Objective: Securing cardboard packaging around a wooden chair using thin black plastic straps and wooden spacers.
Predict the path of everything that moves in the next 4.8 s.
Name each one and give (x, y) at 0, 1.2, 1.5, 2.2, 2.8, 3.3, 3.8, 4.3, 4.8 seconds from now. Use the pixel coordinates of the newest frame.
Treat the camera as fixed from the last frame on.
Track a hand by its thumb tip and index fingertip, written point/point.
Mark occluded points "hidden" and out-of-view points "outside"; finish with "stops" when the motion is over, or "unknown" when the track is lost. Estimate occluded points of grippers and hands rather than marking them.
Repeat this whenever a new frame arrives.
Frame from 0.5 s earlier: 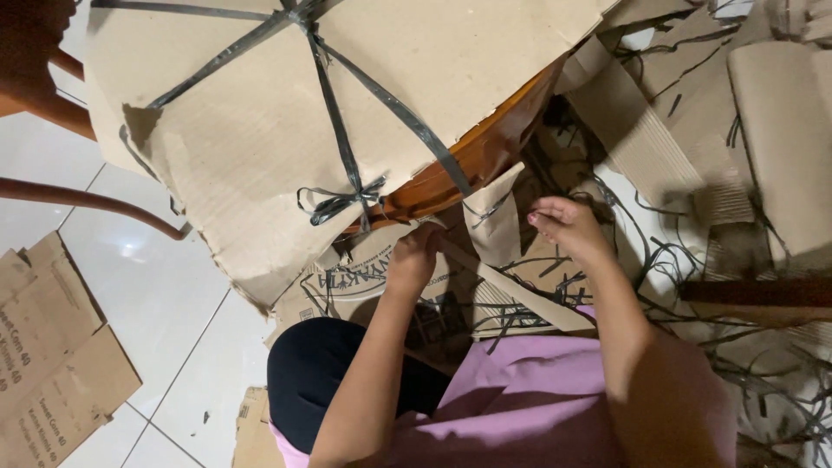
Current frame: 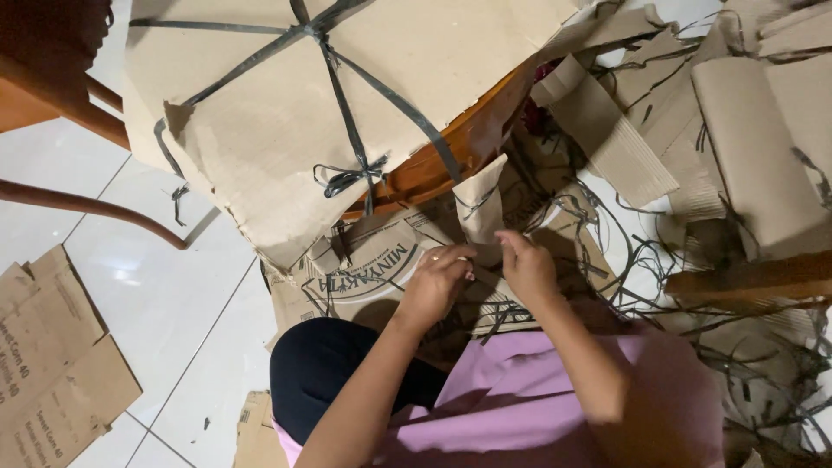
thin black plastic strap: (484, 264) (473, 248) (470, 249) (476, 256) (471, 259) (476, 254) (478, 247) (486, 240) (496, 242)
left hand: (474, 275)/(469, 274) (478, 241)/(465, 233) (473, 232)/(458, 230) (470, 261)/(474, 260) (454, 247)/(457, 247) (444, 241)/(434, 237) (465, 242)/(472, 250) (489, 236)/(486, 239) (491, 243)/(485, 240)
right hand: (502, 243)/(495, 235) (488, 253)/(477, 249) (480, 256)/(475, 254) (486, 258)/(476, 255) (476, 264)/(480, 276) (490, 241)/(502, 250) (490, 231)/(502, 241) (491, 234)/(502, 240) (505, 234)/(501, 236)

